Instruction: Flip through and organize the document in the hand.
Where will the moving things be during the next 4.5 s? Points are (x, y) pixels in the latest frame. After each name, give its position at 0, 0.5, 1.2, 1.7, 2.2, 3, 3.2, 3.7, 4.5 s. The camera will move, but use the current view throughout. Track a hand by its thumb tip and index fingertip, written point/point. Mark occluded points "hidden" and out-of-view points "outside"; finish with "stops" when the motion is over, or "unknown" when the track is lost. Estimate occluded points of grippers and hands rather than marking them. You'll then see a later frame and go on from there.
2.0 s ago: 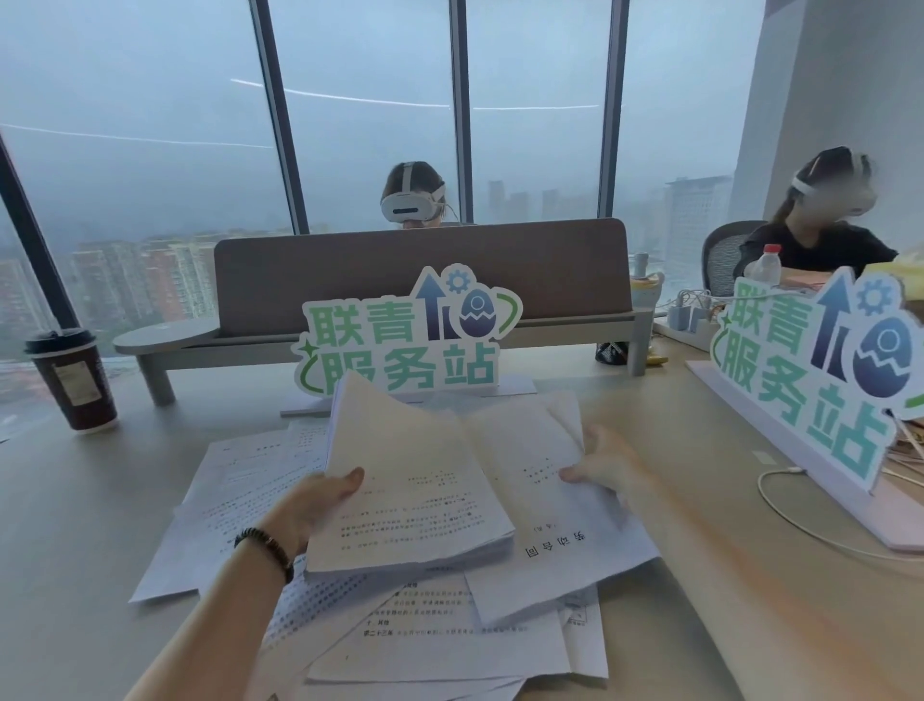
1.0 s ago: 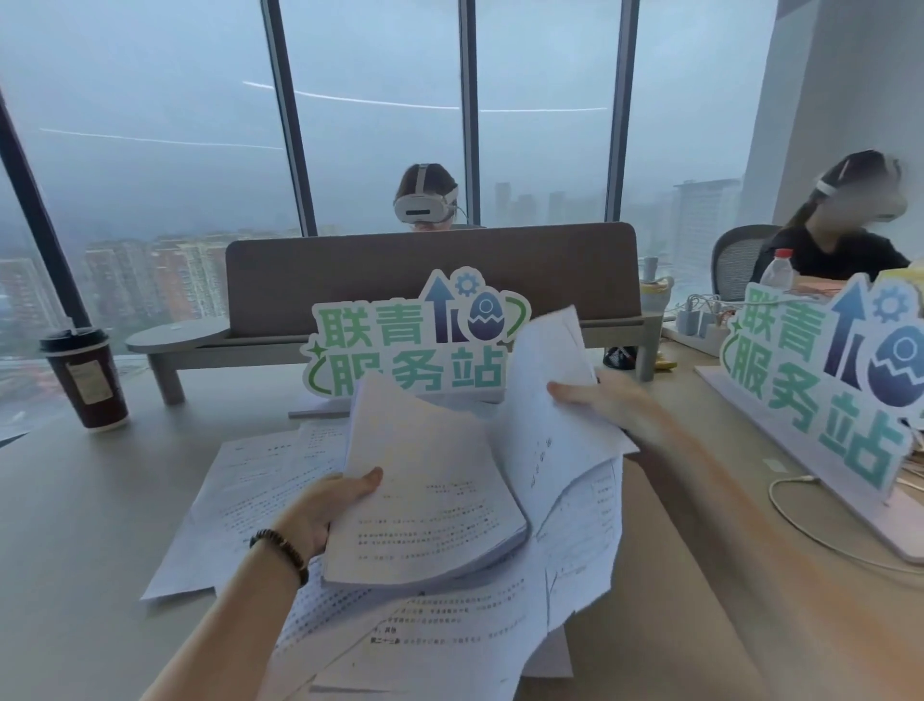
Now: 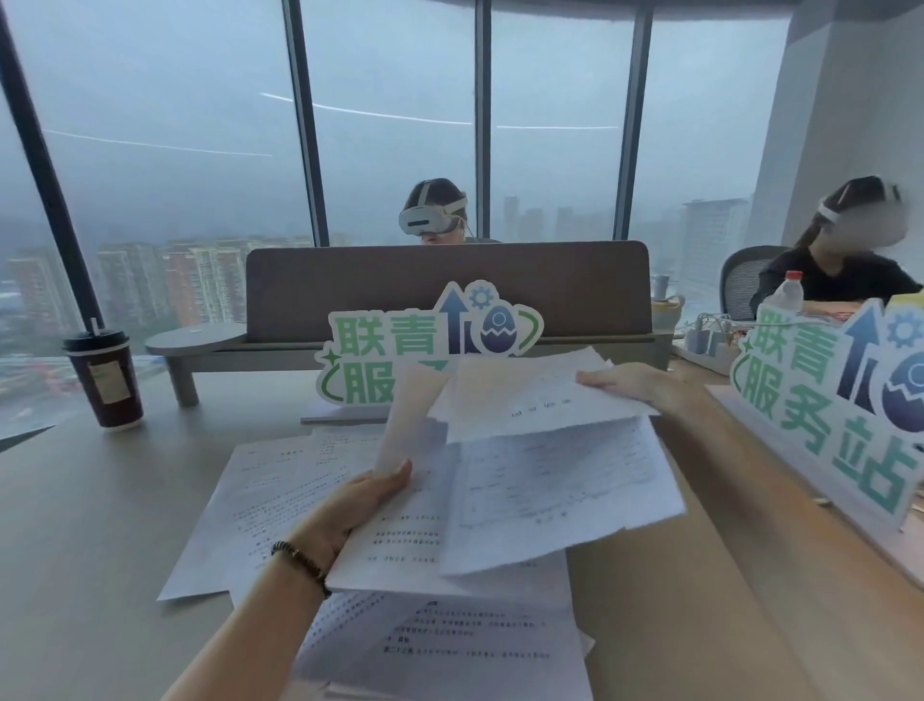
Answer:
thick stack of printed documents: (423, 506) (424, 496) (470, 491) (481, 458) (468, 377) (478, 412) (475, 402) (472, 411) (423, 506)
contract cover and form sheets: (541, 434) (511, 466) (485, 469) (491, 437) (472, 342) hidden hidden hidden hidden
bunch of printed contract pages: (484, 643) (484, 643) (484, 643) (484, 643) (484, 643) (484, 643) (484, 643) (484, 643) (540, 558)
left hand: (414, 470)/(422, 485) (408, 450)/(429, 469) (424, 468)/(435, 481) (439, 475)/(441, 450) (427, 419)/(435, 399) (444, 433)/(444, 420) (436, 417)/(441, 413) (438, 427)/(442, 436) (379, 492)/(376, 508)
right hand: (575, 376)/(582, 392) (548, 458)/(553, 436) (518, 456)/(519, 463) (536, 424)/(533, 408) (535, 363)/(534, 338) (524, 402)/(529, 390) (517, 396)/(534, 390) (528, 420)/(540, 430) (522, 498)/(543, 470)

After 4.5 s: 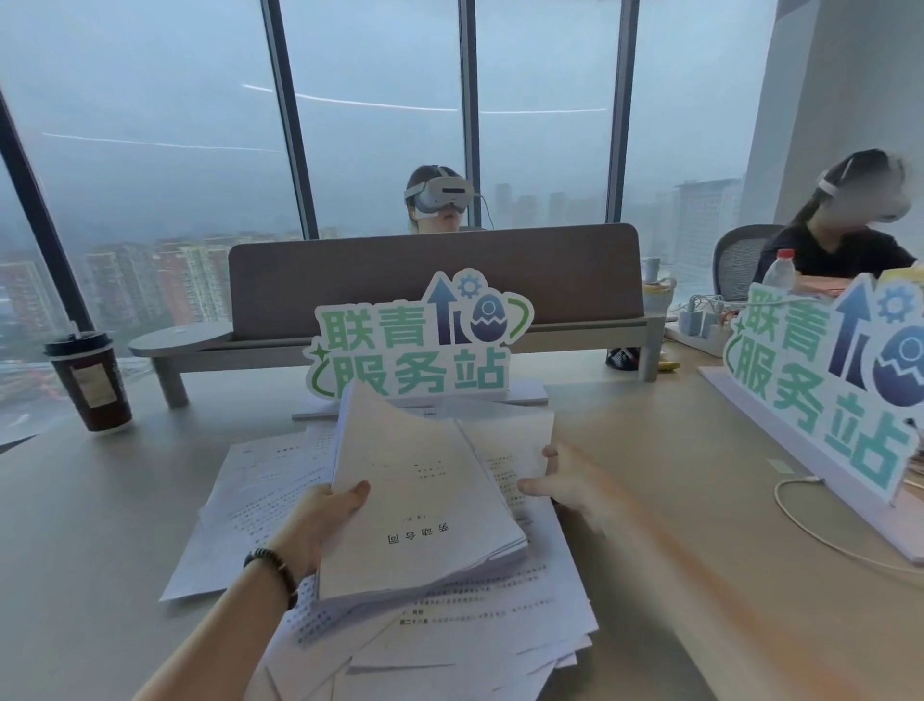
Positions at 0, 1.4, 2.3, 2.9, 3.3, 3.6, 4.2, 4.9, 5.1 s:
thick stack of printed documents: (416, 499) (432, 495) (435, 499) (441, 497) (400, 508) (428, 502) (471, 510) (483, 499) (482, 502)
bunch of printed contract pages: (527, 549) (557, 533) (573, 489) (548, 391) (520, 382) (515, 468) (506, 495) (501, 491) (495, 494)
left hand: (371, 487)/(369, 503) (389, 477)/(392, 487) (394, 481)/(393, 493) (400, 479)/(399, 493) (398, 469)/(405, 481) (404, 438)/(417, 457) (411, 475)/(417, 492) (420, 468)/(426, 488) (431, 484)/(433, 488)
right hand: (515, 487)/(536, 458) (556, 467)/(571, 469) (553, 425)/(563, 436) (520, 301)/(537, 309) (553, 326)/(561, 329) (561, 434)/(561, 426) (551, 440)/(549, 446) (554, 443)/(552, 451) (548, 439)/(550, 456)

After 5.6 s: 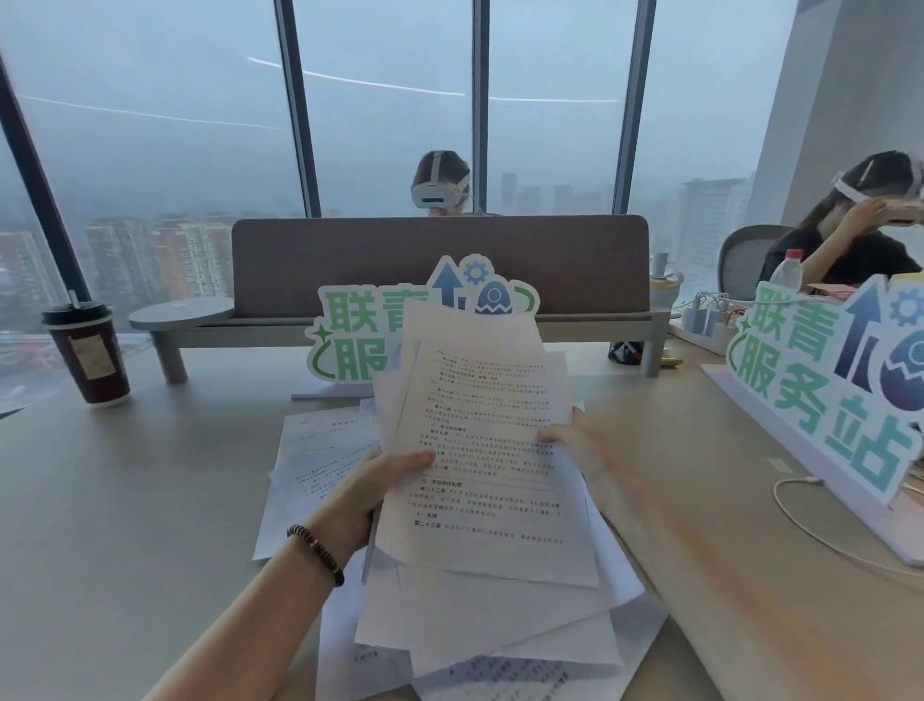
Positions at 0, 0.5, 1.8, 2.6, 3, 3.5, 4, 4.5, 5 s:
thick stack of printed documents: (479, 470) (468, 351) (469, 357) (465, 375) (463, 377) (463, 384) (463, 393) stops
bunch of printed contract pages: (488, 463) (473, 344) hidden hidden hidden hidden hidden hidden hidden
left hand: (436, 461)/(443, 451) (411, 367)/(420, 354) (414, 320)/(415, 316) (423, 377)/(419, 361) (410, 366)/(425, 362) (410, 365)/(423, 364) (411, 366)/(424, 363) (418, 376)/(424, 370) (421, 390)/(426, 377)
right hand: (541, 439)/(536, 421) (537, 331)/(538, 301) (533, 313)/(552, 288) (518, 334)/(546, 292) (498, 256)/(539, 123) (467, 227)/(461, 137) (453, 270)/(430, 215) (457, 304)/(456, 199) (503, 371)/(507, 367)

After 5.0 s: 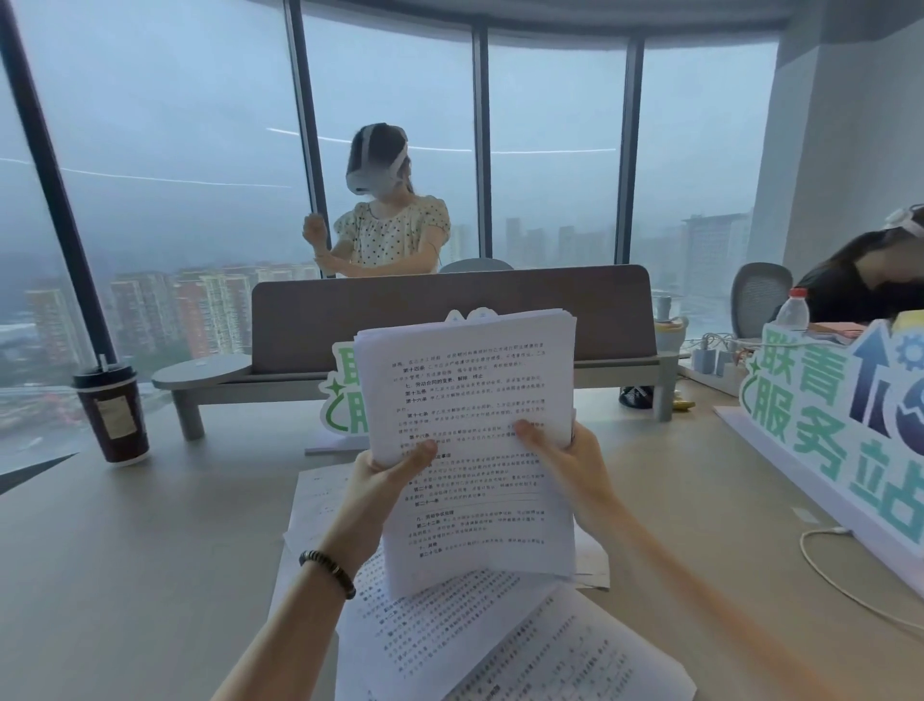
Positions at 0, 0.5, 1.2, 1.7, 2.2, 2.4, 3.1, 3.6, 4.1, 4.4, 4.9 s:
thick stack of printed documents: (471, 448) (472, 461) (409, 541) (435, 550) (452, 541) (445, 549) (450, 549) (452, 536) (474, 556) (478, 564) (474, 567)
bunch of printed agreement sheets: hidden hidden (533, 497) (547, 503) (561, 491) (560, 482) (564, 486) (564, 480) (555, 452) (542, 411) (495, 418)
left hand: (432, 448)/(438, 434) (435, 454)/(435, 462) (372, 521)/(375, 526) (399, 525)/(395, 536) (414, 512)/(412, 520) (405, 517)/(399, 524) (407, 524)/(403, 531) (410, 507)/(412, 514) (428, 531)/(429, 533) (428, 530)/(429, 534) (412, 483)/(427, 493)
right hand: (513, 427)/(517, 421) (505, 450)/(509, 444) (535, 492)/(554, 521) (565, 501)/(585, 474) (579, 502)/(594, 490) (579, 491)/(589, 486) (569, 504)/(577, 489) (554, 493)/(586, 490) (552, 481)/(566, 477) (525, 414)/(543, 408) (553, 440)/(562, 426)

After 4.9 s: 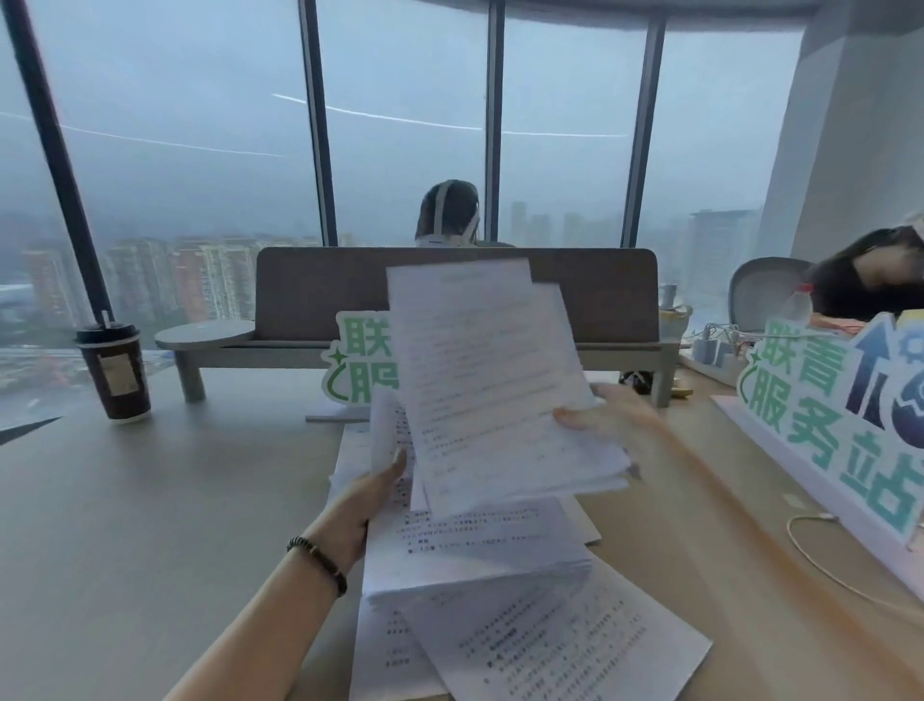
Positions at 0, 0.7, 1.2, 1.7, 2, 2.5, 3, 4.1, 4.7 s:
thick stack of printed documents: (469, 532) (478, 506) (480, 504) (477, 485) (483, 460) (489, 410) (485, 421) (475, 423) (447, 474)
bunch of printed agreement sheets: (498, 390) (492, 480) (487, 490) (483, 478) (486, 453) (501, 397) hidden hidden hidden
left hand: (413, 450)/(427, 460) (418, 467)/(427, 471) (415, 461)/(424, 465) (417, 440)/(427, 444) (438, 443)/(442, 438) (435, 418)/(443, 409) (447, 407)/(447, 401) (435, 434)/(443, 420) (410, 462)/(416, 465)
right hand: (554, 413)/(563, 401) (564, 503)/(551, 498) (533, 469)/(536, 466) (531, 468)/(524, 465) (540, 440)/(532, 434) (538, 406)/(554, 374) (563, 327)/(558, 324) (537, 425)/(546, 416) (524, 430)/(523, 459)

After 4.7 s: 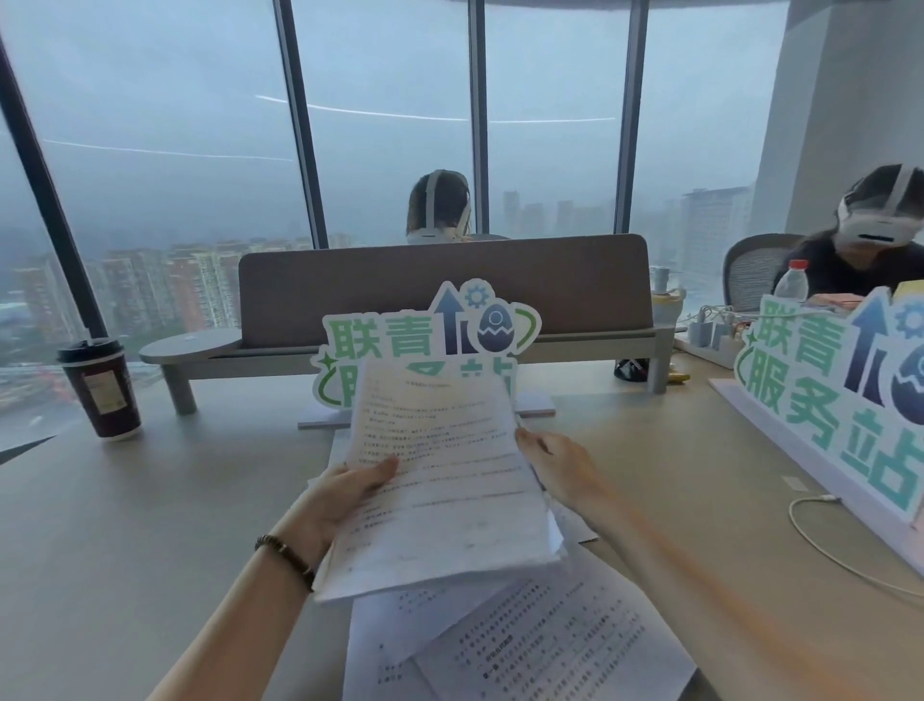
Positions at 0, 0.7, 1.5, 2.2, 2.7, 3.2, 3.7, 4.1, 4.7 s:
thick stack of printed documents: (439, 477) (454, 507) (433, 497) (428, 495) (434, 501) (440, 507) (446, 514) (451, 521) (451, 529)
few printed text sheets: hidden (533, 461) (527, 454) (534, 456) (528, 465) (532, 462) (542, 447) (515, 406) (475, 425)
left hand: (400, 467)/(408, 470) (413, 487)/(413, 495) (391, 480)/(391, 489) (386, 478)/(387, 485) (394, 483)/(394, 490) (398, 495)/(401, 501) (404, 498)/(407, 504) stops
right hand: (516, 428)/(516, 458) (535, 496)/(555, 465) (562, 482)/(574, 475) (570, 465)/(578, 472) (545, 491)/(554, 488) (550, 475)/(553, 474) (569, 464)/(590, 462) (540, 385)/(556, 399) (555, 405)/(556, 399)

